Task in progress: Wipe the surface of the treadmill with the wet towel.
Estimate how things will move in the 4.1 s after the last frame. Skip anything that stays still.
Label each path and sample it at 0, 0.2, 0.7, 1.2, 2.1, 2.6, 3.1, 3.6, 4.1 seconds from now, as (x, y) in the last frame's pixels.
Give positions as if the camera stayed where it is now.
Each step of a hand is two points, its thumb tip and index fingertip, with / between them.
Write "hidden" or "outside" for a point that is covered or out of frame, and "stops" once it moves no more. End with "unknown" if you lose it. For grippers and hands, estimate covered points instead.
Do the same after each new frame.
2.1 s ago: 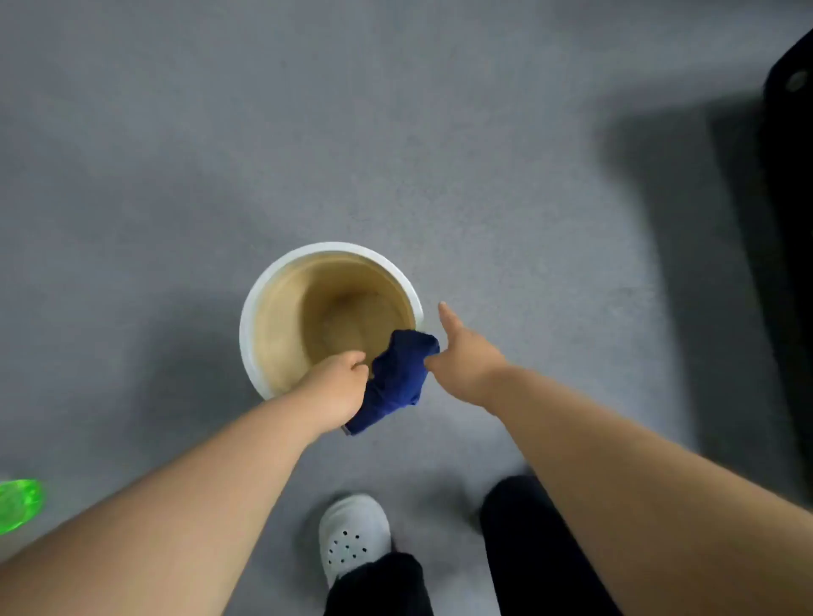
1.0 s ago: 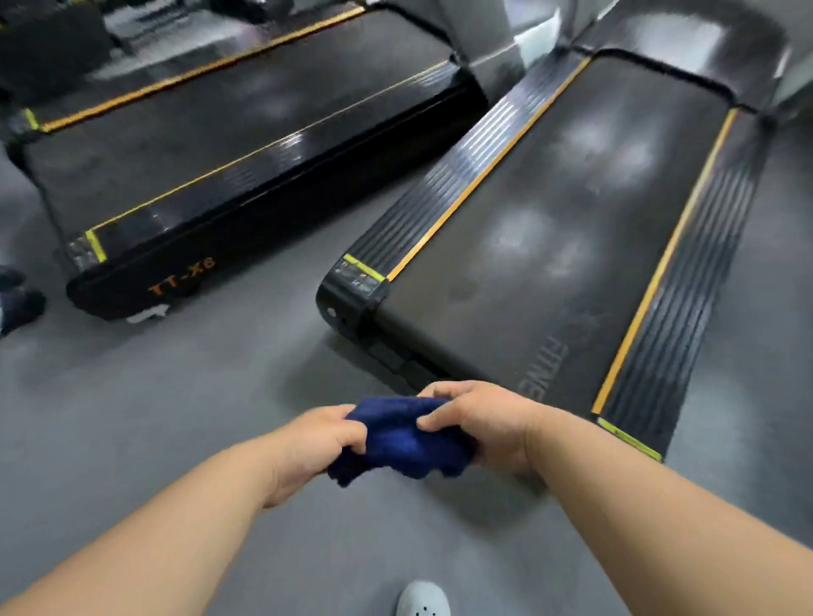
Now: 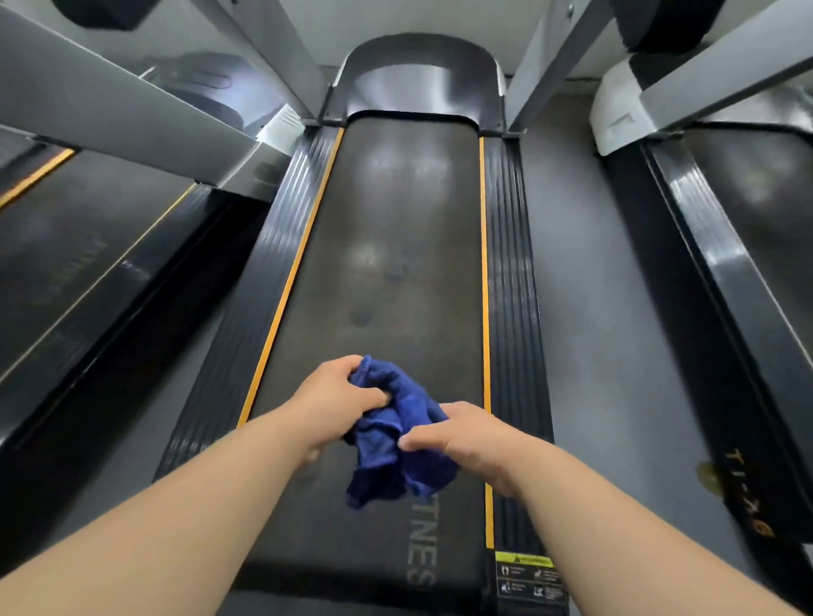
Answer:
dark blue towel: (395, 432) (389, 323) (398, 74) (427, 22) (373, 116) (369, 118) (363, 121) (357, 123) (352, 134)
left hand: (385, 396)/(389, 386) (377, 298)/(379, 289) (372, 58)/(373, 40) (412, 6)/(418, 8) (361, 114)/(363, 112) (338, 139)/(338, 114) stops
right hand: (401, 447)/(394, 440) (403, 328)/(397, 327) (416, 70)/(403, 60) (424, 10)/(420, 29) (377, 112)/(372, 104) (363, 120)/(365, 113) (365, 122)/(360, 119) (352, 126)/(352, 130) (353, 137)/(348, 138)

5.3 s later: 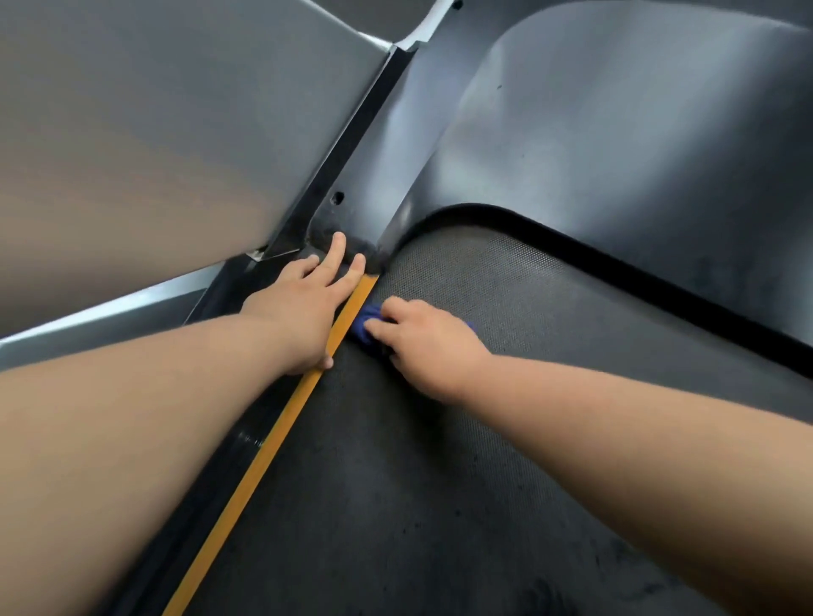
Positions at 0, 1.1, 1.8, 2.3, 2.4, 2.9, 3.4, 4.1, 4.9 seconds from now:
dark blue towel: (381, 326) (458, 254) (495, 252) (543, 276) (483, 342) (484, 271) (542, 290) (521, 317) (550, 382)
left hand: (332, 366)/(362, 249) (334, 366)/(362, 249) (335, 364)/(364, 246) (411, 391)/(424, 294) (424, 379)/(428, 293) (416, 368)/(424, 292) (415, 370)/(423, 294) (530, 348)/(557, 313) (546, 433)/(563, 412)
right hand: (387, 339)/(376, 323) (448, 269)/(440, 256) (503, 261)/(491, 249) (525, 296)/(510, 277) (488, 372)/(468, 359) (489, 272)/(476, 264) (550, 319)/(533, 296) (623, 381)/(659, 331) (650, 391)/(667, 336)

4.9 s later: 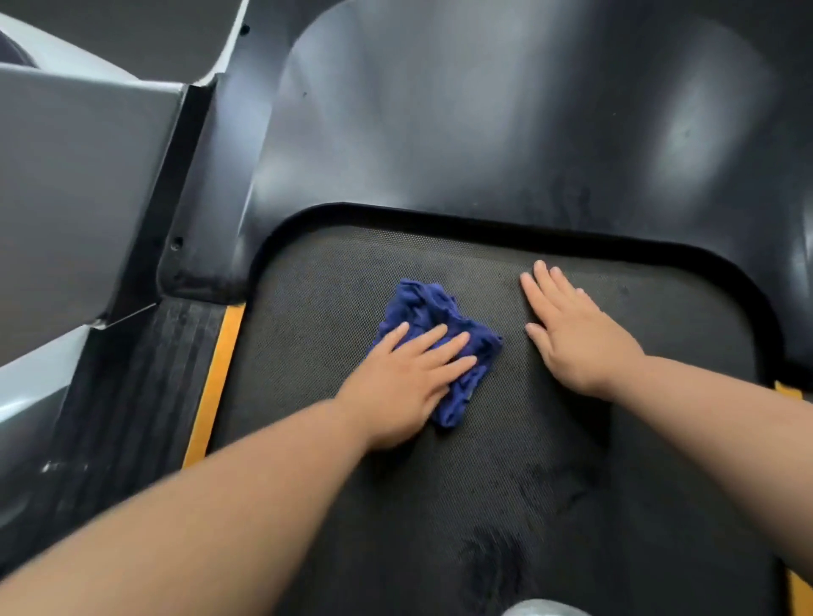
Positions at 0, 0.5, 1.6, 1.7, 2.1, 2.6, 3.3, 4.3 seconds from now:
dark blue towel: (436, 347) (451, 356) (508, 293) (459, 334) (456, 300) (387, 248) (469, 252) (527, 274)
left hand: (440, 394)/(459, 369) (455, 390)/(482, 363) (372, 369)/(383, 266) (373, 372)/(372, 264) (375, 371)/(369, 260) (374, 373)/(355, 260) (371, 373)/(354, 260) (388, 399)/(386, 287)
right hand: (524, 323)/(523, 270) (525, 321)/(523, 269) (477, 317)/(488, 282) (442, 360)/(438, 325) (459, 314)/(430, 273) (396, 255)/(380, 233) (483, 268)/(477, 253) (542, 294)/(531, 277)

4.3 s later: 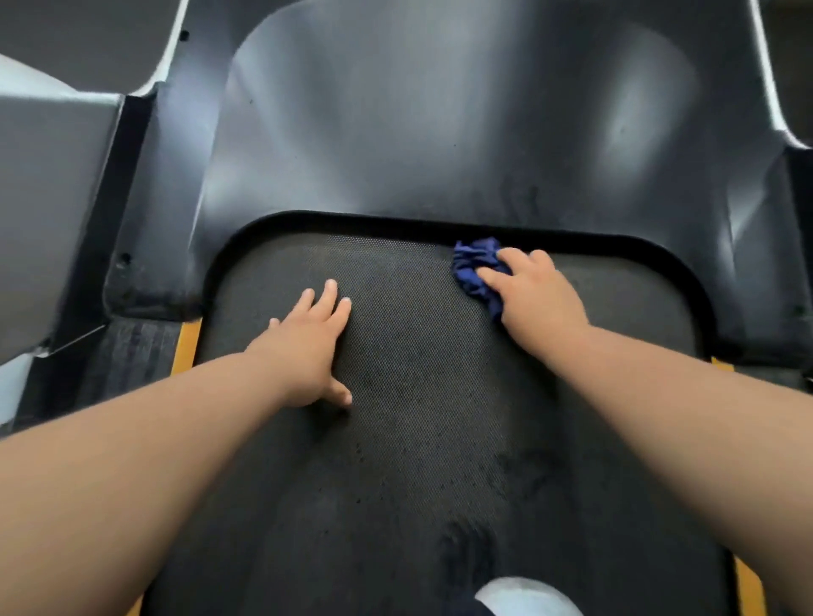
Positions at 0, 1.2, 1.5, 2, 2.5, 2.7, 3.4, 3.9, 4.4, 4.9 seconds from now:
dark blue towel: (483, 272) (553, 307) (544, 303) (586, 309) (615, 310) (491, 291) (619, 308) (616, 290) (631, 274) (597, 286)
left hand: (354, 404)/(346, 293) (447, 399)/(450, 294) (463, 396)/(470, 297) (447, 378)/(453, 286) (446, 377)/(454, 287) (445, 376)/(452, 286) (441, 378)/(452, 287) (477, 387)/(510, 305) (461, 403)/(506, 305) (461, 402)/(504, 300)
right hand: (498, 290)/(487, 275) (543, 318)/(531, 308) (550, 299)/(542, 286) (593, 279)/(592, 263) (626, 282)/(632, 272) (495, 287)/(493, 267) (637, 284)/(629, 259) (613, 331)/(613, 284) (632, 293)/(628, 272) (590, 311)/(585, 288)

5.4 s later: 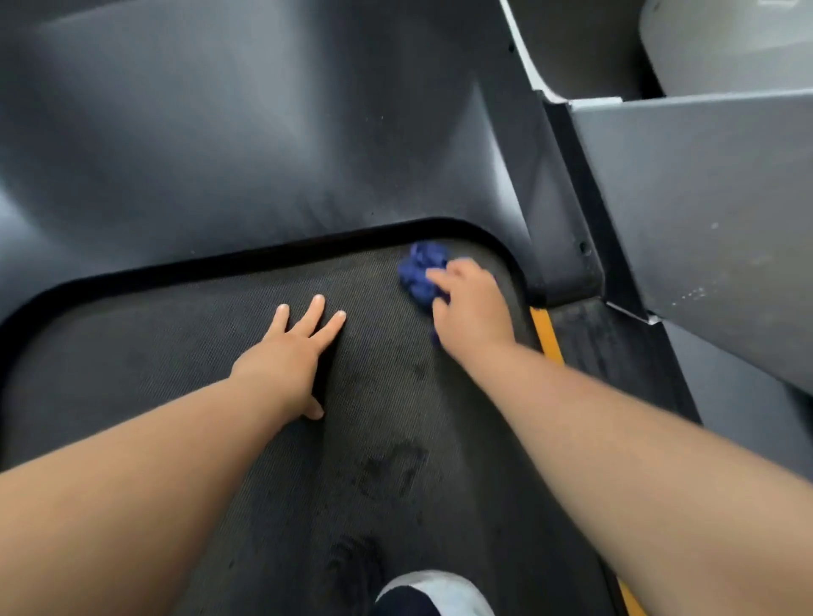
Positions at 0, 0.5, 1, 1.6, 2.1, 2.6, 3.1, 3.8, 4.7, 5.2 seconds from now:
dark blue towel: (427, 279) (455, 274) (448, 267) (485, 374) (479, 393) (482, 328) (448, 374) (500, 311) (469, 336) (477, 345)
left hand: (317, 419)/(337, 309) (375, 397)/(370, 291) (362, 412)/(377, 302) (367, 407)/(379, 298) (455, 384)/(422, 328) (447, 301)/(460, 296) (400, 307)/(424, 271) (354, 386)/(342, 302) (318, 410)/(323, 320) (319, 409)/(322, 320)
right hand: (443, 299)/(431, 278) (460, 277)/(461, 264) (472, 260)/(468, 243) (473, 380)/(500, 346) (486, 388)/(504, 388) (519, 358)/(499, 323) (488, 420)/(466, 332) (481, 324)/(505, 326) (458, 341)/(461, 317) (476, 343)/(474, 314)

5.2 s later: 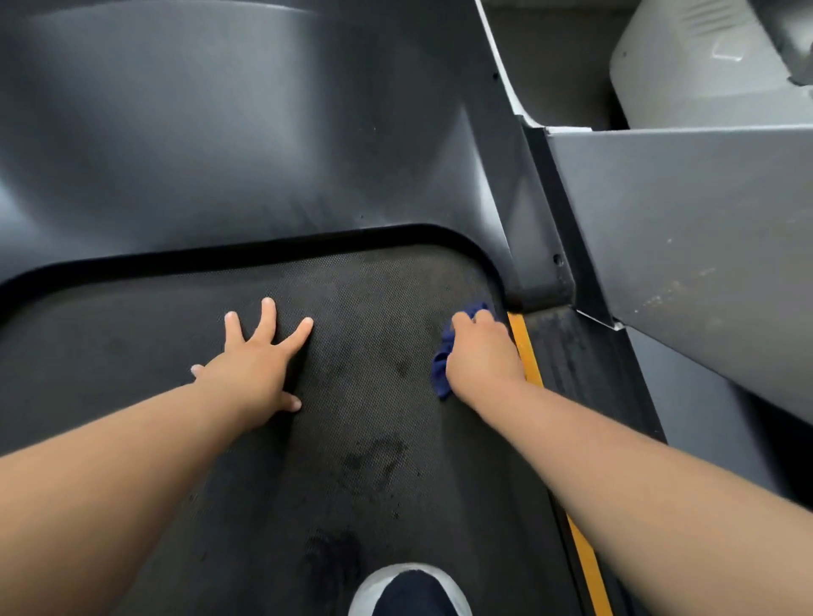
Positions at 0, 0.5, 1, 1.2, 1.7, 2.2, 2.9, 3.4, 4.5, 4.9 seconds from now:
dark blue towel: (457, 347) (417, 371) (398, 356) (415, 333) (370, 365) (329, 349) (242, 300) (107, 315) (13, 444) outside
left hand: (300, 404)/(308, 318) (300, 406)/(306, 317) (297, 408)/(295, 310) (278, 413)/(267, 307) (263, 423)/(220, 317) (207, 441)/(164, 333) (72, 518)/outside (46, 512)/outside outside outside
right hand: (456, 344)/(455, 317) (414, 368)/(402, 350) (395, 362)/(385, 349) (422, 336)/(405, 324) (374, 372)/(358, 372) (344, 366)/(325, 357) (245, 344)/(216, 311) (117, 361)/(73, 326) (57, 484)/(52, 484) (16, 452)/outside

